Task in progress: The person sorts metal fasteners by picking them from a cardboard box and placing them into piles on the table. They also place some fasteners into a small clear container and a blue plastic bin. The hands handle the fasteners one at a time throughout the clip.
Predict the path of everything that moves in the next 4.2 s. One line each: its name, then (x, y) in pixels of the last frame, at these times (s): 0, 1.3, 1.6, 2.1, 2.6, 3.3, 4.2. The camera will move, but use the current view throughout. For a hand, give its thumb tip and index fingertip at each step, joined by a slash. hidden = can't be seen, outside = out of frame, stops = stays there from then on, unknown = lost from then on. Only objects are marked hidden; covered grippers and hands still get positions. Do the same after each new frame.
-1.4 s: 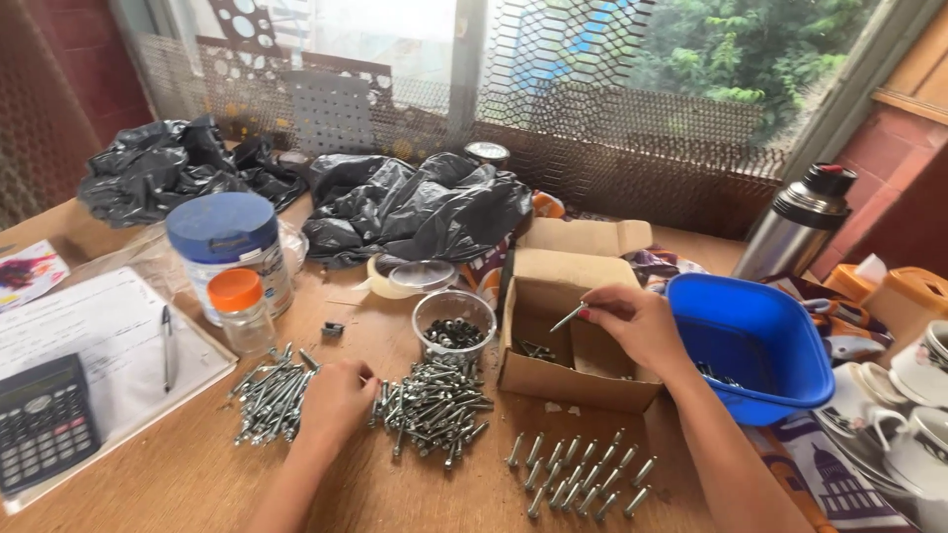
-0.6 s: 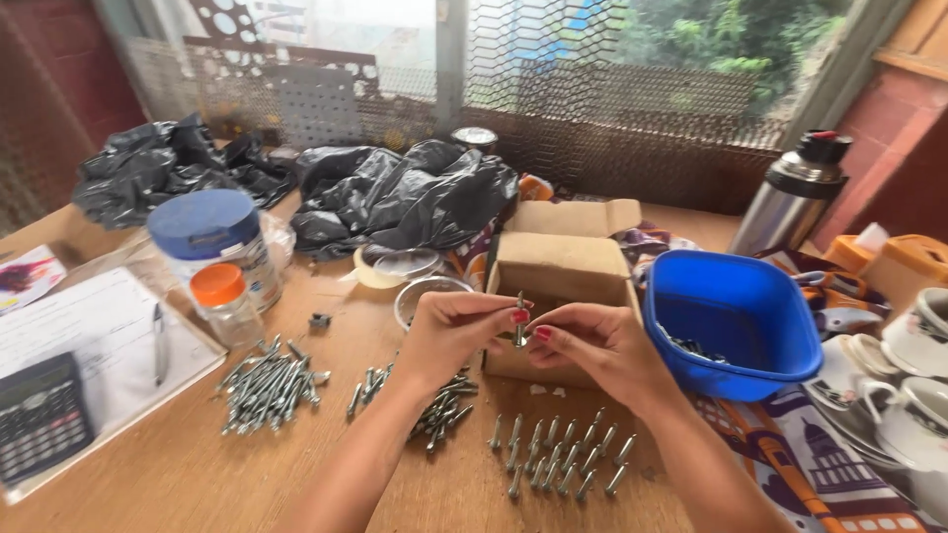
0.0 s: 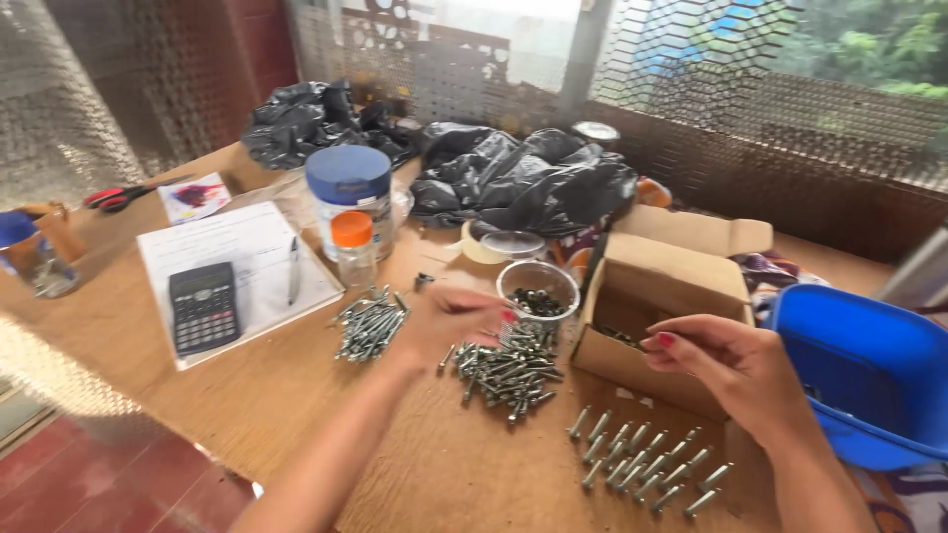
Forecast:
open cardboard box: (664, 308) (664, 308) (664, 308) (669, 314) (673, 328) (676, 335) (677, 337)
left hand: (507, 314)/(516, 306) (382, 325)/(380, 321) (521, 313)/(518, 310) (579, 359)/(620, 356) (585, 400)/(608, 392) stops
right hand: (667, 347)/(653, 330) (646, 365)/(634, 353) (729, 329)/(717, 322) (724, 405)/(708, 390) (761, 422)/(719, 403) (734, 416)/(714, 406) (729, 426)/(715, 420)

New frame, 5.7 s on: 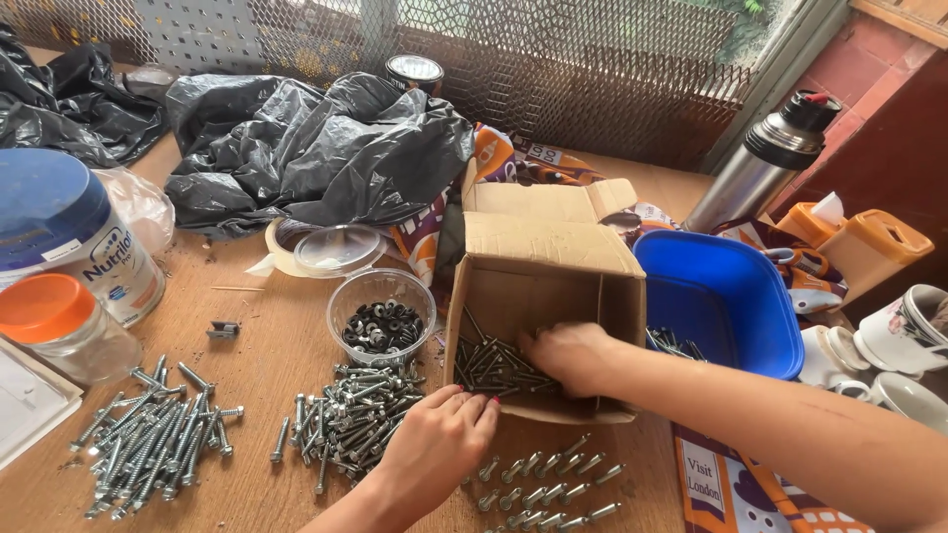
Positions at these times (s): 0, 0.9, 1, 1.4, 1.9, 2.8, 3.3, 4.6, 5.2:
open cardboard box: (547, 315) (545, 308) (546, 307) (542, 301) (539, 294) stops
silver hex-head screw: hidden hidden hidden hidden hidden (656, 388) (573, 403) hidden (636, 378)
left hand: (471, 424)/(495, 402) (477, 412)/(498, 395) (479, 413)/(499, 395) (466, 406)/(500, 388) (461, 382)/(501, 361) (469, 294)/(467, 307) (474, 292)/(471, 305) (589, 404)/(587, 376) (446, 309)/(480, 308)
right hand: (567, 386)/(517, 331) (515, 377)/(498, 357) (512, 372)/(491, 356) (528, 326)/(515, 329) (475, 322)/(490, 316) (668, 394)/(659, 382) (579, 397)/(582, 397) (579, 405)/(581, 370) (641, 376)/(637, 374)

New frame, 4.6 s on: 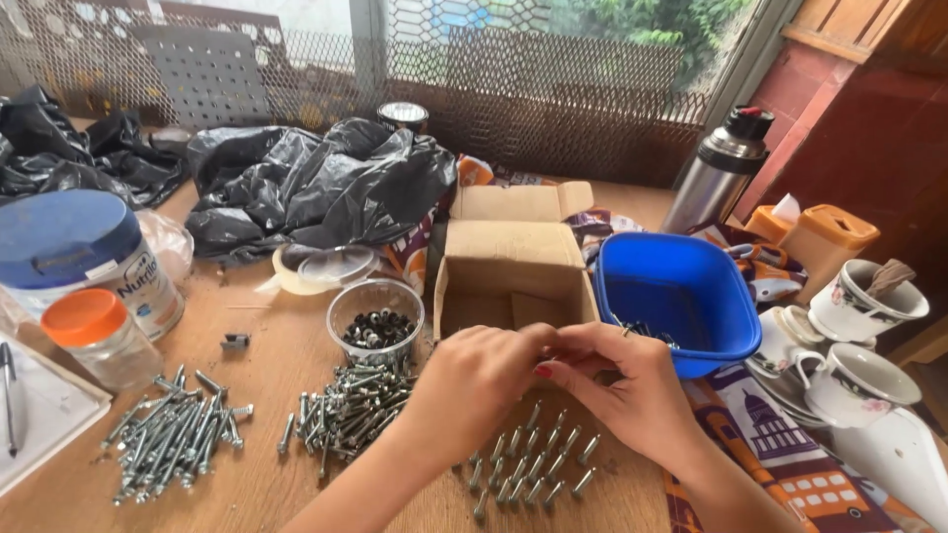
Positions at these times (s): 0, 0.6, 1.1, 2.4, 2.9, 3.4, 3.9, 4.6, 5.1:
silver hex-head screw: hidden (601, 357) (518, 402) hidden hidden hidden hidden hidden hidden
left hand: (552, 370)/(546, 343) (435, 315)/(466, 312) (462, 330)/(470, 327) (525, 349)/(537, 329) (327, 340)/(351, 349) (340, 354)/(354, 358) (480, 323)/(481, 326) (457, 316)/(459, 312) (532, 327)/(533, 281)
right hand: (545, 374)/(545, 344) (605, 354)/(603, 354) (528, 394)/(532, 397) (542, 347)/(537, 341) (547, 357)/(541, 337) (547, 363)/(541, 351) (582, 344)/(575, 326) (593, 336)/(582, 322) (561, 331)/(552, 321)

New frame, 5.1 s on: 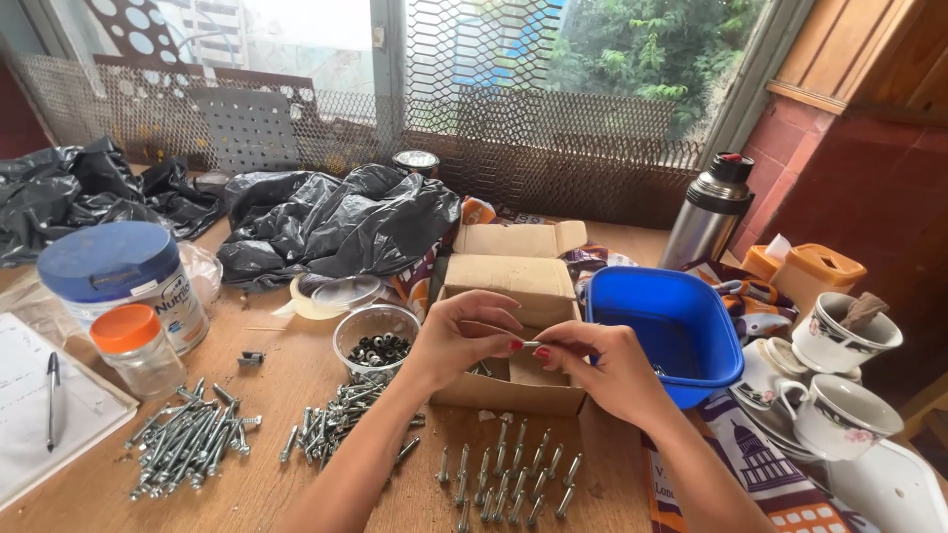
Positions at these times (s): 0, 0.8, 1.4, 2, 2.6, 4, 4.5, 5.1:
silver hex-head screw: (529, 345) (556, 334) (570, 330) (528, 356) hidden hidden hidden hidden
silver hex-head screw: hidden hidden (507, 320) (418, 351) hidden hidden hidden hidden
left hand: (514, 347)/(517, 306) (464, 368)/(471, 366) (504, 334)/(506, 311) (422, 371)/(420, 347) (169, 478)/(172, 458) (473, 364)/(480, 359) (483, 390)/(484, 372) (488, 350)/(491, 332)
right hand: (540, 350)/(532, 342) (566, 338)/(560, 325) (582, 331)/(573, 318) (542, 358)/(533, 345) (321, 450)/(317, 448) (532, 333)/(529, 324) (557, 323)/(553, 317) (525, 335)/(517, 323)

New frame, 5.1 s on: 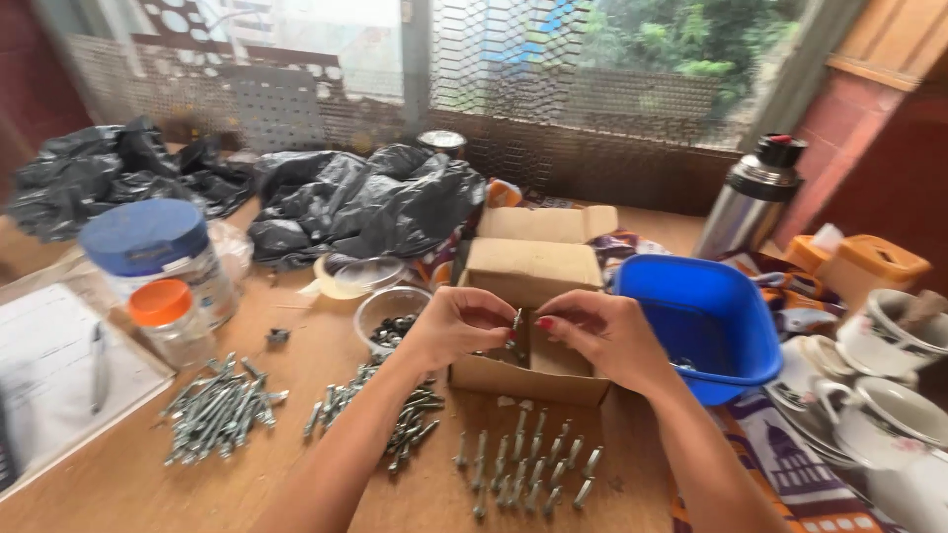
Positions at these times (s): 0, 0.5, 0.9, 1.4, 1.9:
left hand: (509, 338)/(514, 318) (373, 377)/(384, 378) (414, 401)/(416, 401) (412, 405)/(416, 407) (498, 328)/(504, 335)
right hand: (549, 323)/(541, 311) (546, 333)/(536, 321) (550, 335)/(541, 327) (567, 330)/(559, 324) (591, 329)/(583, 324)

